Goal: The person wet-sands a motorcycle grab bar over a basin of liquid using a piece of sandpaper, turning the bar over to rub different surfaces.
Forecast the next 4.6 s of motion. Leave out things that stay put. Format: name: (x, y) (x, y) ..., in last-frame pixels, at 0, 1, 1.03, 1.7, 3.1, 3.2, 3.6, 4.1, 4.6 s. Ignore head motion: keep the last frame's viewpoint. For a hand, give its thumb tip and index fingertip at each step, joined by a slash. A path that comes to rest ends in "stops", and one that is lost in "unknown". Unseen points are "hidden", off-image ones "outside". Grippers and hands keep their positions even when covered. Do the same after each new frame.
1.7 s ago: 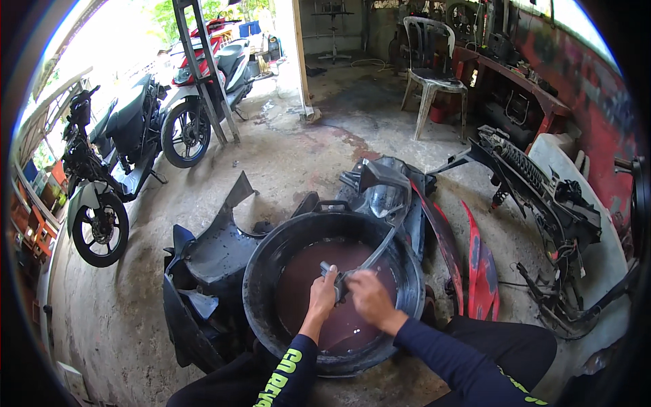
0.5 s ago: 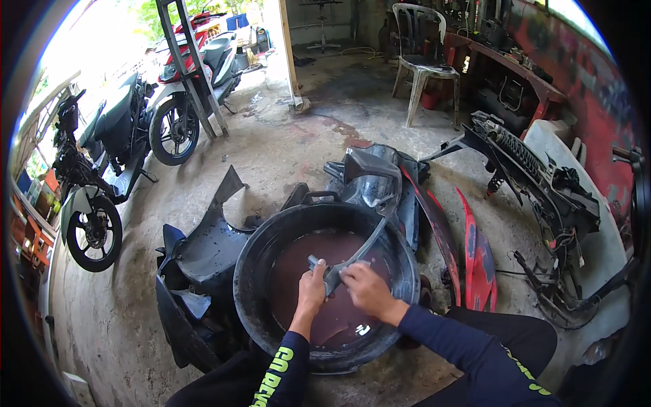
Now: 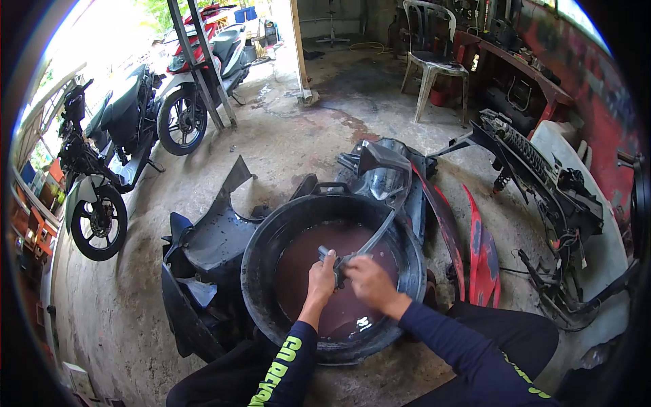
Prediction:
small gray piece of sandpaper: (347, 264) (354, 258) (350, 262) (351, 258) (362, 250) (342, 263) (365, 240) (370, 242) (357, 249)
right hand: (359, 271)/(350, 263) (358, 273)/(350, 262) (357, 273)/(348, 263) (355, 275)/(347, 263) (361, 265)/(352, 255) (354, 271)/(344, 262) (362, 261)/(353, 250) (363, 258)/(355, 248) (357, 268)/(348, 258)

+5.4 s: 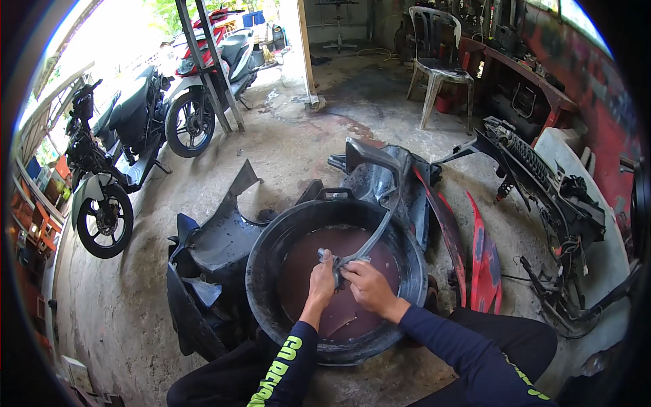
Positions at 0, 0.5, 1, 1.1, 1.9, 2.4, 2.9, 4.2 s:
small gray piece of sandpaper: (348, 264) (337, 273) (354, 259) (360, 254) (366, 248) (359, 268) hidden (366, 258)
left hand: (326, 246)/(342, 266) (329, 248)/(341, 268) (326, 247)/(342, 267) (326, 247)/(341, 267) (321, 246)/(334, 266) (315, 247)/(325, 265) (320, 247)/(321, 269) (304, 243)/(308, 267)
right hand: (359, 273)/(348, 262) (353, 279)/(345, 270) (365, 268)/(354, 257) (366, 267)/(356, 256) (369, 259)/(364, 249) (363, 260)/(358, 254) (380, 274)/(380, 269) (374, 258)/(363, 226)

